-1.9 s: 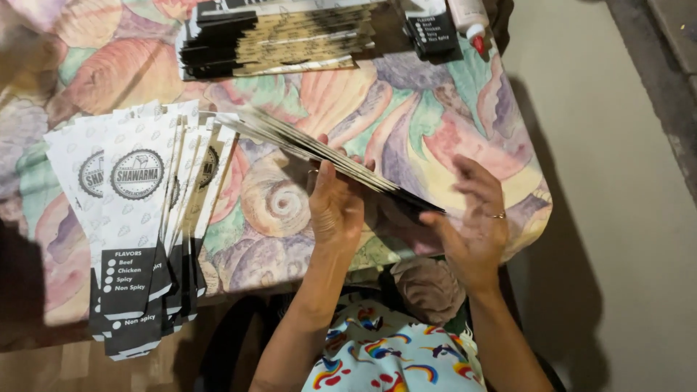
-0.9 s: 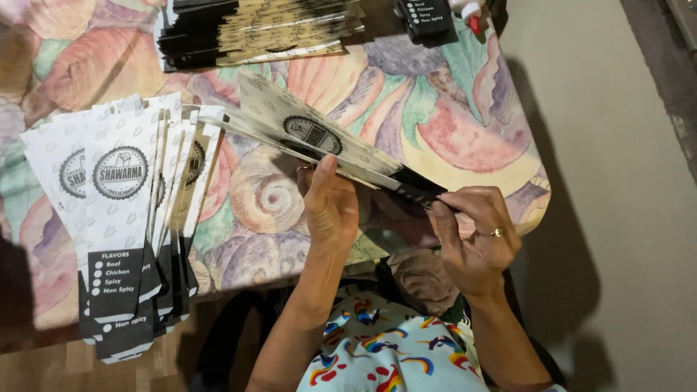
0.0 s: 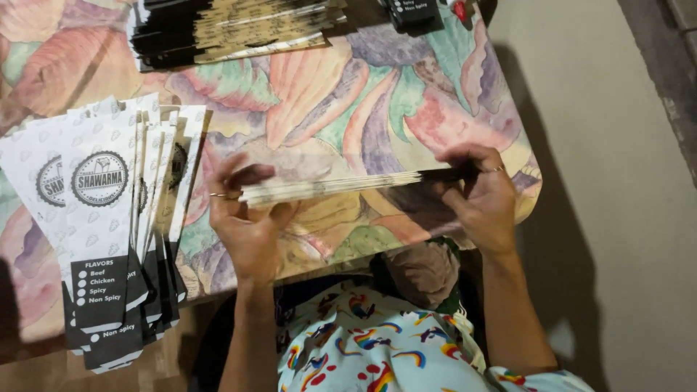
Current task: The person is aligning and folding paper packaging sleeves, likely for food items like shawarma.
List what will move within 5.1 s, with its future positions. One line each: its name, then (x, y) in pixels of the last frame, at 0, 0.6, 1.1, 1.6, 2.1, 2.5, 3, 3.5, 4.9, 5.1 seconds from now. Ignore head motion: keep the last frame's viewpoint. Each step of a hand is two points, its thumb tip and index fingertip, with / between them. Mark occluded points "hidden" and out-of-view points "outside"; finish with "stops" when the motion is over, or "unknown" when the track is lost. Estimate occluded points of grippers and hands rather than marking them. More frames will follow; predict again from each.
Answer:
squared stack of shawarma sleeves: (351, 184) (362, 178) (364, 179) (363, 186) (362, 187) (362, 186) (362, 185) (361, 186) (365, 180) (364, 181)
left hand: (297, 198)/(237, 156) (317, 188)/(277, 154) (318, 187)/(275, 153) (327, 190)/(285, 155) (321, 189)/(283, 157) (324, 190)/(283, 157) (322, 188)/(283, 156) (317, 190)/(282, 158) stops
right hand: (430, 183)/(454, 152) (482, 183)/(489, 151) (477, 176)/(479, 145) (478, 169)/(478, 164) (483, 173)/(479, 169) (477, 174)/(479, 170) (483, 172)/(479, 161) (465, 196)/(479, 146) (491, 161)/(493, 154) (479, 172)/(487, 164)

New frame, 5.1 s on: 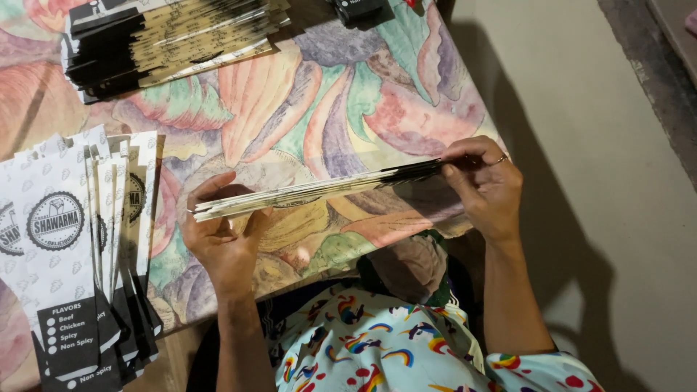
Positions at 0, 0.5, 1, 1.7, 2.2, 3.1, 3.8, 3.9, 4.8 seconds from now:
right hand: (441, 164)/(448, 155) (453, 164)/(451, 160) (444, 167)/(453, 170) (441, 166)/(446, 168) (458, 165)/(452, 166) (461, 169)/(462, 166) (448, 175)/(445, 168) (450, 175)/(445, 171) (443, 167)/(444, 169)

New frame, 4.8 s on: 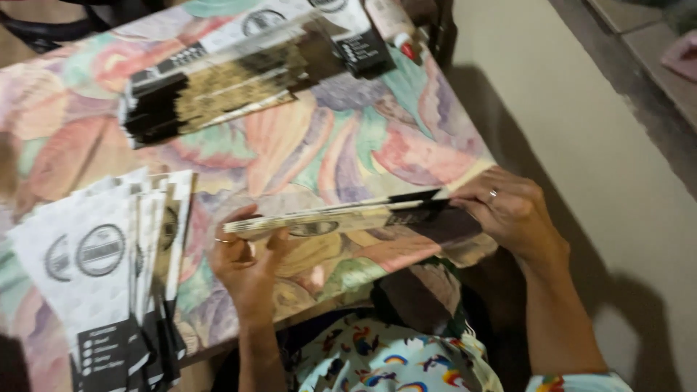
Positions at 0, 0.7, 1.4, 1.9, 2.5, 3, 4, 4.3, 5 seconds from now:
squared stack of shawarma sleeves: (340, 216) (340, 218) (336, 220) (337, 220) (336, 219) (341, 218) (318, 217) stops
few shawarma paper sleeves: hidden hidden hidden hidden hidden hidden (348, 162) (381, 170) (384, 168)
left hand: (299, 228)/(256, 204) (296, 232)/(258, 213) (294, 231)/(258, 213) (293, 228)/(255, 209) (274, 235)/(255, 242) (281, 226)/(248, 213) (348, 200)/(351, 207) (373, 211)/(372, 215) (370, 216)/(370, 228)
right hand: (445, 195)/(446, 197) (457, 210)/(454, 188) (445, 202)/(454, 201) (455, 203)/(445, 200) (454, 204)/(457, 194) (450, 206)/(450, 200) (422, 211)/(428, 201) (410, 190)/(427, 180) (411, 188)/(427, 185)

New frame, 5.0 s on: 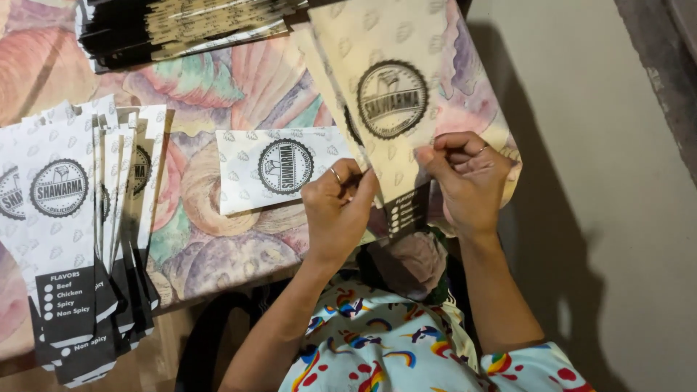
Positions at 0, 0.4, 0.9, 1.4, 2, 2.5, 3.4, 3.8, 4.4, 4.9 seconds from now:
squared stack of shawarma sleeves: (316, 167) (316, 167) (316, 167) (306, 156) (288, 159) (325, 171) (333, 180) stops
few shawarma paper sleeves: (392, 120) (346, 128) (317, 139) hidden hidden hidden hidden hidden hidden hidden
left hand: (371, 173)/(369, 186) (351, 152)/(319, 185) (329, 151)/(294, 168) (253, 161)/(183, 143) (263, 169)/(181, 122) (285, 194)/(242, 148) (285, 188)/(249, 146) stops
right hand: (419, 145)/(437, 143) (480, 123)/(494, 121) (362, 148)/(374, 138) (335, 153)/(338, 114) (365, 173)/(362, 157) (389, 170)/(418, 119) (451, 168)/(460, 136) (437, 169)/(444, 163) (437, 168)/(446, 159) (439, 166)/(447, 154)

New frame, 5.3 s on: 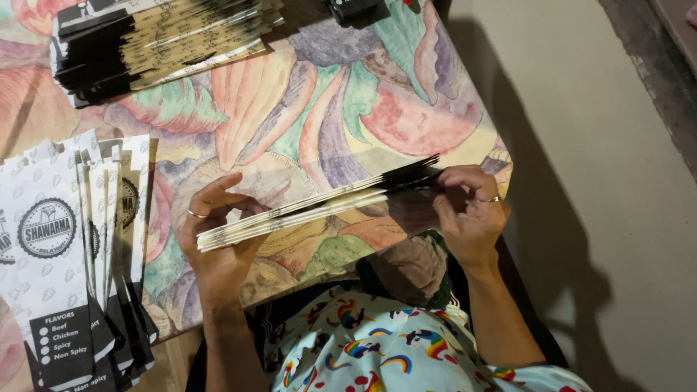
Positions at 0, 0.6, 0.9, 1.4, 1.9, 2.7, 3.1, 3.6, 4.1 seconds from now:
squared stack of shawarma sleeves: (321, 207) (320, 200) (322, 198) (327, 204) (331, 212) outside outside outside outside
left hand: (276, 214)/(237, 177) (276, 216)/(236, 177) (274, 215)/(237, 178) (277, 219)/(237, 183) (280, 225)/(251, 192) outside outside outside/(327, 363) (370, 315)/(372, 304)
right hand: (432, 183)/(447, 186) (442, 182)/(451, 140) (430, 191)/(435, 128) (429, 183)/(430, 167) (429, 193)/(422, 164) outside/(489, 380) outside (500, 304)/(485, 309) (394, 313)/(382, 276)

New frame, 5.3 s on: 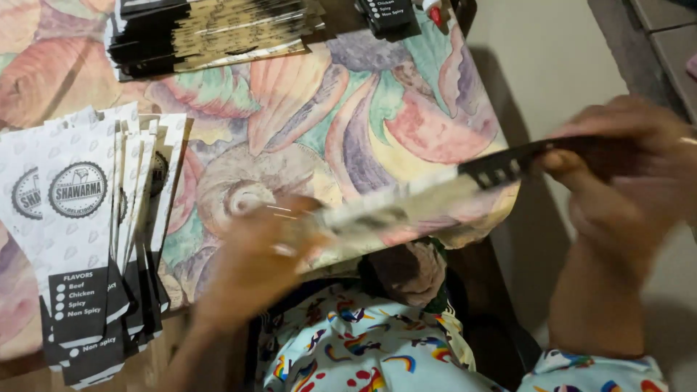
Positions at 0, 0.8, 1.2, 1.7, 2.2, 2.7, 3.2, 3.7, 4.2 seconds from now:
squared stack of shawarma sleeves: (436, 196) (331, 203) (439, 23) outside (371, 18) (371, 18) hidden hidden hidden
small bunch of shawarma sleeves: hidden hidden hidden hidden hidden (150, 195) (338, 166) (347, 162) (347, 181)
left hand: (312, 234)/(328, 233) (302, 210)/(291, 193) (57, 220)/(46, 229) (108, 246)/(32, 275) (45, 272)/(38, 267) (182, 226)/(138, 204) (327, 193)/(318, 168) (337, 217)/(319, 177) (353, 203)/(323, 170)
right hand: (535, 151)/(579, 128) (400, 198)/(383, 185) (465, 59)/(486, 36) (411, 5)/outside (413, 84)/(420, 67) (409, 151)/(408, 132) (357, 209)/(361, 180) (350, 208)/(380, 165) (431, 168)/(442, 153)

